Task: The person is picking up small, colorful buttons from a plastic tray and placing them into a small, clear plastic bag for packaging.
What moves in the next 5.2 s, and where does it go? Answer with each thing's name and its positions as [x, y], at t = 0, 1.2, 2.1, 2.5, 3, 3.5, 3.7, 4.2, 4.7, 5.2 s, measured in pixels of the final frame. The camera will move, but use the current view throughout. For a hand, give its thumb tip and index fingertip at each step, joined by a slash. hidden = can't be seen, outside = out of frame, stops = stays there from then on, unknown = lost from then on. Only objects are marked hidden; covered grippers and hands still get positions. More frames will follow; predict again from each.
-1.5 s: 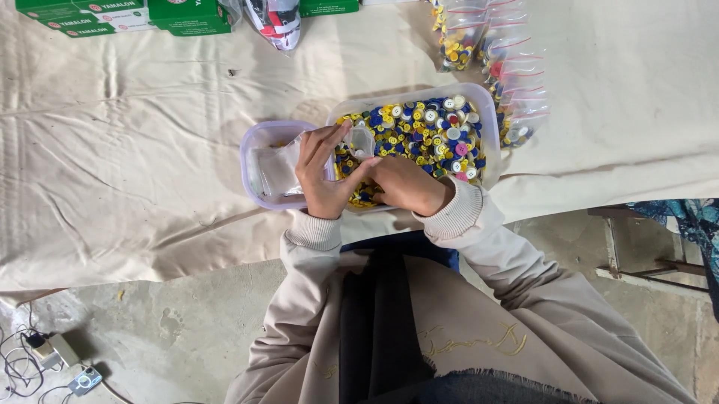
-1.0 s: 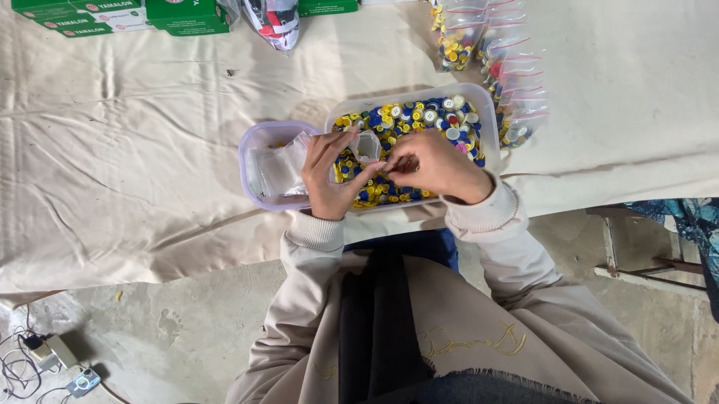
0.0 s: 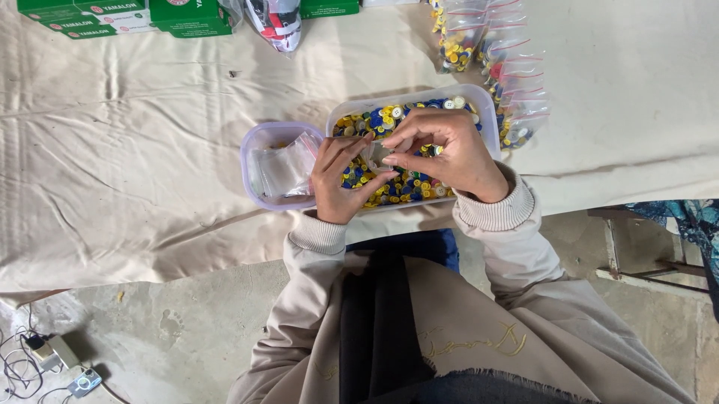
small clear plastic bag: [377, 155] [348, 143] [378, 156] [376, 159] [376, 160] [368, 154] [355, 149] [358, 150] [367, 154] [375, 160]
left hand: [392, 167]/[371, 137] [364, 156]/[338, 128] [387, 167]/[369, 140] [391, 169]/[372, 139] [390, 169]/[370, 141] [381, 164]/[360, 137] [373, 161]/[345, 135] [375, 162]/[349, 133] [379, 167]/[357, 138] [387, 170]/[370, 145]
right hand: [387, 158]/[383, 142] [352, 195]/[355, 187] [393, 158]/[387, 151] [385, 154]/[378, 150] [374, 152]/[375, 144] [383, 140]/[381, 135] [386, 169]/[386, 164] [378, 189]/[379, 181] [396, 165]/[391, 162] [386, 164]/[381, 153]

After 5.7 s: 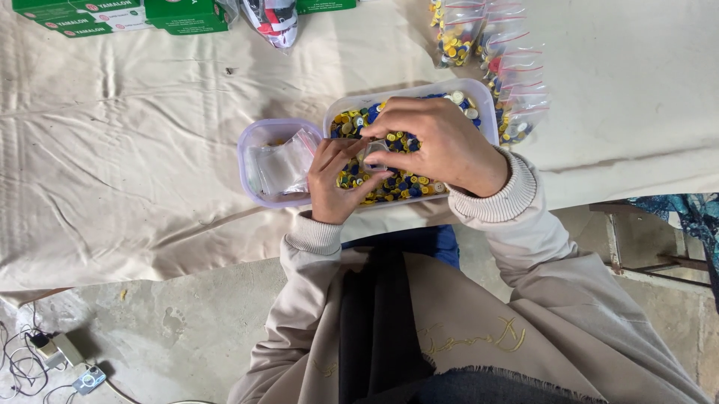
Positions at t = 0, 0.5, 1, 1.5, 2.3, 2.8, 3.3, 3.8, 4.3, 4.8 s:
small clear plastic bag: [374, 156] [361, 148] [362, 150] [374, 155] [372, 156] [373, 155] [373, 156] [372, 158] [356, 148] [359, 151]
left hand: [386, 165]/[366, 138] [376, 161]/[352, 132] [378, 165]/[354, 134] [385, 167]/[367, 139] [385, 166]/[365, 136] [385, 166]/[365, 136] [384, 165]/[366, 137] [384, 166]/[365, 140] [371, 161]/[346, 130] [374, 164]/[349, 132]
right hand: [370, 154]/[370, 137] [394, 170]/[388, 152] [383, 165]/[386, 163] [391, 142]/[388, 133] [382, 152]/[376, 144] [386, 152]/[379, 147] [386, 149]/[379, 146] [369, 142]/[364, 139] [376, 175]/[380, 165] [372, 185]/[376, 181]

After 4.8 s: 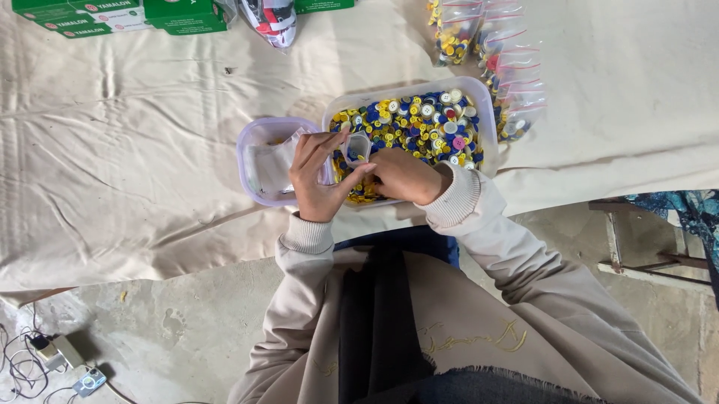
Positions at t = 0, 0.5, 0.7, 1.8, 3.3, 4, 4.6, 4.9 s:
small clear plastic bag: [357, 148] [374, 152] [376, 157] [374, 155] [334, 130] [342, 137] [375, 153] [375, 151]
pinch of yellow buttons: hidden [397, 141] [384, 151] [376, 147] hidden hidden hidden hidden
left hand: [372, 161]/[347, 130] [382, 164]/[365, 136] [387, 165]/[369, 138] [384, 163]/[366, 134] [354, 144]/[324, 115] [359, 150]/[333, 122] [386, 163]/[366, 134] [384, 160]/[366, 133]
right hand: [371, 183]/[374, 180] [401, 142]/[395, 135] [392, 149]/[383, 143] [378, 148]/[373, 143] [353, 190]/[348, 177] [357, 188]/[359, 186] [378, 131]/[375, 114] [372, 135]/[372, 119]

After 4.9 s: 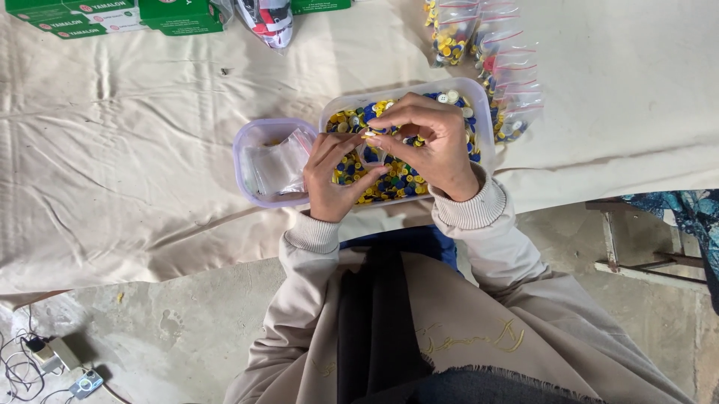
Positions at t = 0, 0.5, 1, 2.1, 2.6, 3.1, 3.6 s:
small clear plastic bag: [372, 153] [370, 153] [367, 151] [362, 148] [338, 144] [349, 148] [365, 151]
pinch of mixed buttons: hidden hidden hidden hidden hidden [379, 124] [375, 140]
left hand: [381, 161]/[363, 135] [380, 160]/[362, 131] [380, 162]/[361, 132] [376, 159]/[353, 130] [354, 158]/[327, 129] [362, 161]/[338, 134] [384, 164]/[362, 135]
right hand: [369, 137]/[369, 121] [372, 142]/[372, 130] [374, 142]/[371, 134] [376, 138]/[371, 120] [383, 119]/[381, 110] [378, 128]/[378, 130] [375, 149]/[369, 133]

